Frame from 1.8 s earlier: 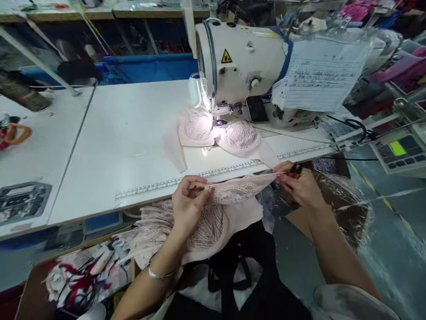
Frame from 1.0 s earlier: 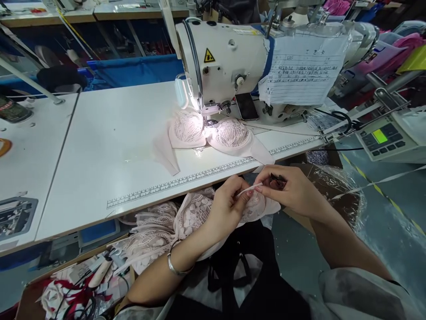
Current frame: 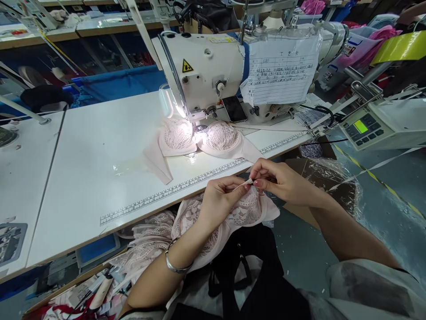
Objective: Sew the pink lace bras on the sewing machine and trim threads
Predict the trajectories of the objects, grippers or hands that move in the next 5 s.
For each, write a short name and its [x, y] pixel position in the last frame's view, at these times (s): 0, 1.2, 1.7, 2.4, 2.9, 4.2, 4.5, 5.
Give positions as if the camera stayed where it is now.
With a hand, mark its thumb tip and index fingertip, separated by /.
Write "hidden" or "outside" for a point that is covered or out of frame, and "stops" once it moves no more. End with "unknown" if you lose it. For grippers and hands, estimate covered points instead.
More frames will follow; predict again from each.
pink lace bra: [228, 222] [227, 220] [224, 223] [278, 225] [194, 240] [194, 216] stops
black thread snips: [270, 179] [278, 175] [265, 191] [343, 184] [227, 203] [215, 138] [215, 140] [211, 140]
left hand: [258, 186]/[254, 188] [250, 181]/[248, 184] [247, 179]/[246, 182] [259, 222]/[269, 190] [163, 253]/[165, 253] [185, 143]/[194, 147] [184, 142]/[194, 141] [182, 137]/[192, 138]
right hand: [250, 184]/[253, 181] [264, 177]/[259, 179] [252, 194]/[244, 188] [302, 197]/[290, 205] [217, 211]/[227, 213] [216, 135]/[202, 136] [216, 135]/[201, 136] [210, 137]/[205, 139]

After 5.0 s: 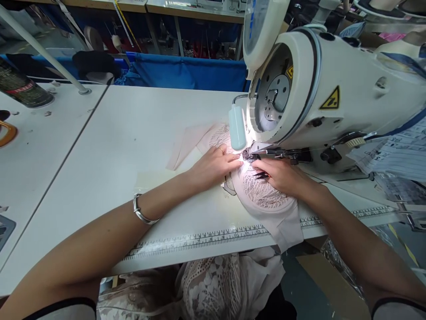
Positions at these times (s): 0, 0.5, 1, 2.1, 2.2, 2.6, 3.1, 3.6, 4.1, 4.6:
pink lace bra: [241, 171] [247, 171] [244, 172] [230, 179] [229, 179] [221, 177] [220, 178] [218, 174] [217, 170] [215, 166]
black thread snips: [262, 176] [264, 178] [262, 178] [266, 184] stops
left hand: [230, 163]/[238, 166] [248, 187]/[248, 171] [234, 173]/[245, 168] [243, 175]/[242, 179] [242, 173]/[242, 176] [239, 173]/[241, 181] [244, 187]/[240, 183] [242, 175]/[240, 173] [239, 175]/[240, 172] [243, 177]/[240, 178]
right hand: [261, 173]/[253, 171] [271, 173]/[249, 167] [270, 174]/[248, 167] [262, 171]/[250, 176] [265, 170]/[248, 174] [266, 172]/[246, 175] [260, 174]/[252, 180] [262, 172]/[248, 176] [258, 175]/[249, 178] [256, 175]/[251, 178]

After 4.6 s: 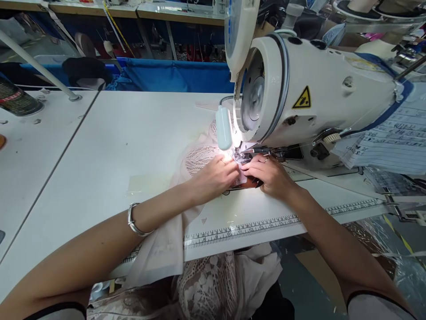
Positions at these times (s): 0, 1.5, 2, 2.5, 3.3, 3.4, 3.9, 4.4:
pink lace bra: [206, 167] [199, 143] [198, 141] [200, 138] [216, 263] [225, 284] outside outside
black thread snips: [258, 182] [263, 164] [258, 161] [253, 158] [239, 234] [251, 259] outside outside
left hand: [235, 177]/[233, 178] [219, 155]/[232, 160] [225, 158]/[230, 153] [214, 147]/[217, 141] [207, 244]/[210, 237] [223, 292]/[211, 286] outside outside
right hand: [248, 174]/[243, 178] [259, 165]/[258, 161] unknown

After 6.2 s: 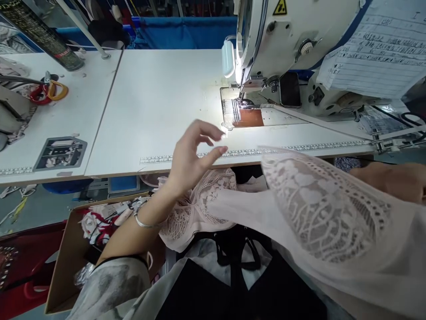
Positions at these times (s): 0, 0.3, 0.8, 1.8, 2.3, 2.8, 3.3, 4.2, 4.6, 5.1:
pink lace bra: [252, 206] [255, 193] [240, 194] [240, 196] [247, 195] [242, 203] [249, 202] [252, 200] [251, 200] [255, 200]
black thread snips: [292, 191] [292, 187] [276, 195] [310, 183] [310, 176] [307, 181] [314, 184] [330, 172] [333, 178] [323, 174]
left hand: [229, 149]/[221, 144] [265, 195]/[266, 185] [253, 186]/[252, 188] [234, 173]/[232, 172] [235, 171]/[234, 169] [272, 194]/[274, 178] [281, 180]/[277, 185] [291, 180]/[273, 185] [300, 186]/[294, 173] [306, 174]/[299, 177]

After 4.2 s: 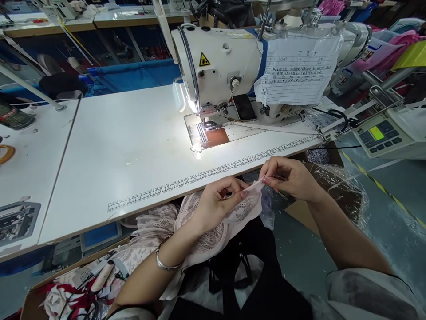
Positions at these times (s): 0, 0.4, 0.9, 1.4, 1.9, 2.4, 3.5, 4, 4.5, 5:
pink lace bra: [223, 220] [222, 221] [226, 220] [226, 220] [224, 220] [228, 213] [214, 216] [214, 226] [121, 290] [165, 227]
black thread snips: [281, 176] [281, 182] [275, 180] [269, 178] [283, 178] [318, 173] [287, 170] [240, 176] [206, 181] [179, 185]
left hand: [252, 192]/[240, 200] [262, 195]/[255, 183] [262, 183]/[259, 186] [265, 187]/[259, 189] [256, 182]/[254, 181] [231, 194]/[231, 196] [214, 197]/[212, 193] [234, 228]/[224, 223] [67, 276]/[62, 295] [95, 214]/[101, 211]
right hand: [260, 179]/[270, 182] [258, 183]/[269, 179] [274, 167]/[261, 182] [252, 183]/[256, 178] [264, 177]/[265, 180] [288, 165]/[288, 172] [262, 167]/[265, 164] unknown

